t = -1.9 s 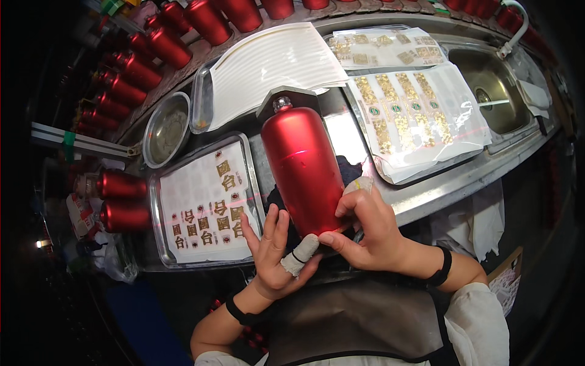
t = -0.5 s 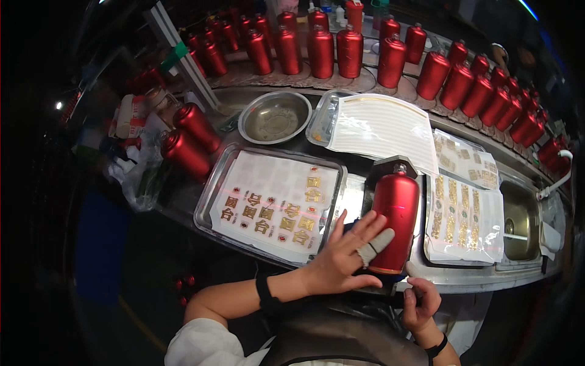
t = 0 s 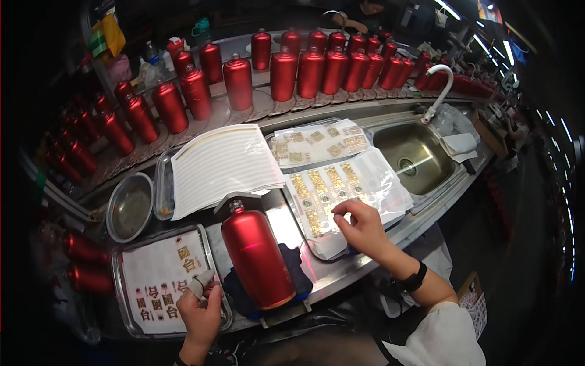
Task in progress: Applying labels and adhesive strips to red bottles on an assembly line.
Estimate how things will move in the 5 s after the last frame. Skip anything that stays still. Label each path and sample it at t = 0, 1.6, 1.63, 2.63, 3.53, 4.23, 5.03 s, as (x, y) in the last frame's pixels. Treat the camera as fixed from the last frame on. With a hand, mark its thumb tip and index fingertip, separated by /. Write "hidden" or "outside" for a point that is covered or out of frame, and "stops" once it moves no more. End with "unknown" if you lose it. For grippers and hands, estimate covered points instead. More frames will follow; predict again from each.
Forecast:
left hand: (215, 287)/(212, 276) (262, 278)/(221, 232) (263, 275)/(224, 231) unknown
right hand: (339, 218)/(336, 212) (266, 245)/(271, 237) (266, 244)/(270, 234) (263, 242)/(273, 226) (275, 234)/(277, 224) (267, 253)/(277, 226) (268, 251)/(278, 227)

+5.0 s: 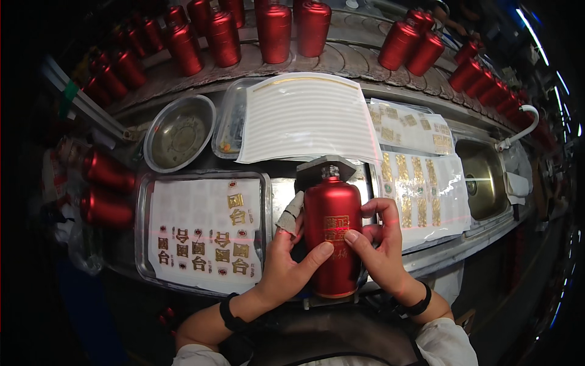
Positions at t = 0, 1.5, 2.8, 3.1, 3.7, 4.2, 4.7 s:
red bottle: (333, 236) (332, 237) (342, 230) (328, 288) (175, 311) (180, 302) hidden
square gold decal: (336, 231) (336, 234) (350, 215) (334, 285) hidden hidden hidden
dark blue squeegee: hidden (347, 219) hidden hidden hidden hidden (338, 283)
left hand: (329, 246)/(303, 196) (312, 245)/(312, 203) (342, 169)/(325, 165) (292, 233)/(283, 224) (172, 306)/(172, 309) (180, 297)/(179, 295) (109, 256)/(80, 252)
right hand: (345, 234)/(362, 209) (355, 260)/(341, 259) (354, 276)/(375, 229) (341, 324)/(361, 266) (282, 267)/(263, 220) (297, 242)/(294, 193) (344, 232)/(324, 244)

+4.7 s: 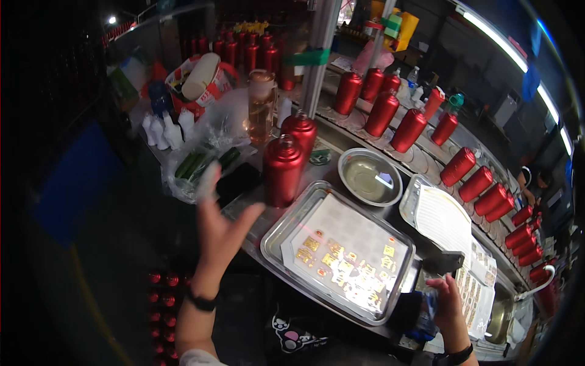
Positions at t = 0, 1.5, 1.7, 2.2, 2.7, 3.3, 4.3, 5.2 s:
red bottle: (282, 172) (434, 296) (437, 294) (432, 291) (439, 287) (439, 287) (434, 282) (436, 279)
gold two-character decal: (388, 255) (388, 255) (388, 255) (388, 255) (387, 237) (439, 284) (424, 285) (427, 285)
left hand: (251, 208)/(210, 171) (451, 289)/(434, 265) (448, 290)/(430, 258) (377, 226)/(377, 217) (390, 239)/(392, 235) (446, 268)/(457, 256) (430, 293)/(422, 262) (432, 294)/(422, 260)
right hand: (447, 277)/(430, 285) (416, 329)/(447, 296) (416, 330)/(447, 294) (424, 332)/(442, 293) (427, 336)/(449, 292) (444, 297)/(456, 273) (435, 297)/(447, 272) (441, 262)/(445, 254)

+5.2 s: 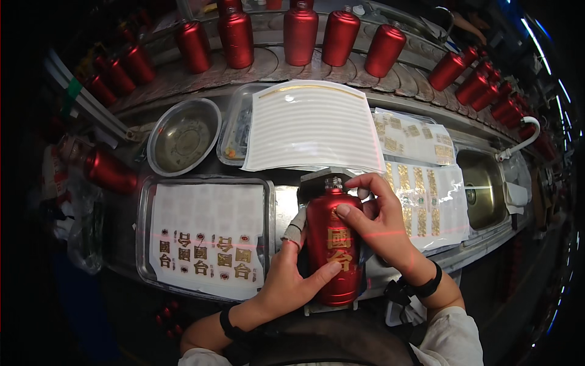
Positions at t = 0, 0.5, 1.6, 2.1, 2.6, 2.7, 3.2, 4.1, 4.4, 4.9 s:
dark blue squeegee: hidden hidden hidden hidden hidden hidden hidden (352, 259) (368, 207) (332, 223)
left hand: (337, 266)/(308, 211) (328, 238)/(306, 199) (321, 214)/(309, 195) (332, 267)/(306, 214) (332, 265)/(311, 222) (330, 264)/(310, 218) (333, 266)/(308, 214) (343, 268)/(319, 225) (342, 271)/(314, 220) (330, 270)/(309, 219)
right hand: (339, 210)/(349, 187) (355, 204)/(354, 185) (350, 213)/(354, 191) (351, 255)/(364, 211) (348, 261)/(365, 211) (350, 260)/(366, 211) (350, 261)/(366, 211) (355, 252)/(356, 235) (360, 215)/(360, 196) (353, 240)/(343, 223)

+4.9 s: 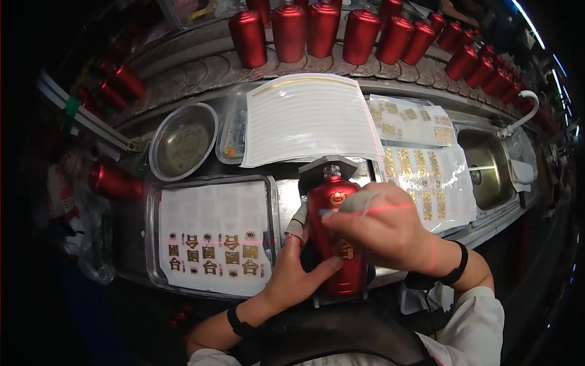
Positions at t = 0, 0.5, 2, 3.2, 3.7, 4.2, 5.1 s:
gold strip decal with green emblem: (438, 183) (438, 183) (438, 183) (438, 183) (438, 183) (437, 183) (456, 172)
dark blue squeegee: (329, 216) (366, 255) (377, 254) (327, 223) (357, 278) (440, 215) (472, 204)
left hand: (333, 260)/(309, 212) (329, 253)/(311, 215) (332, 238)/(333, 213) (297, 288)/(303, 251) (316, 257)/(294, 212) (326, 257)/(303, 208) (299, 258)/(286, 218)
right hand: (351, 231)/(339, 215) (361, 258)/(366, 244) (347, 252)/(366, 226) (333, 258)/(328, 246) (354, 278)/(356, 263) (438, 194)/(442, 192) (471, 183)/(473, 185)

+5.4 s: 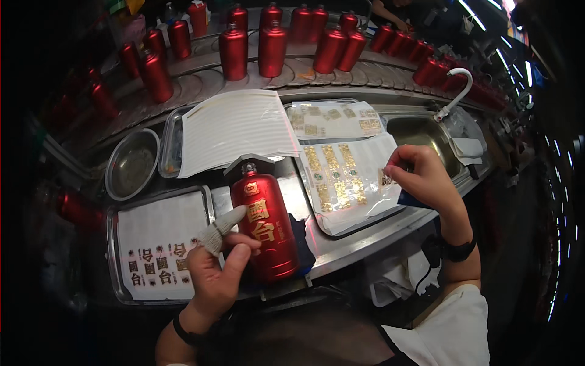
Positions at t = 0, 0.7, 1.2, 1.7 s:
gold strip decal with green emblem: (387, 178) (264, 258) (266, 257) (269, 257)
dark blue squeegee: (413, 199) (335, 248) (338, 245) (335, 254)
left hand: (240, 250)/(237, 212) (233, 272)/(222, 244) (231, 274)/(223, 245) (237, 268)/(228, 242)
right hand: (391, 169)/(393, 169) (312, 246)/(314, 247) (312, 245)/(316, 245) (309, 242)/(312, 242)

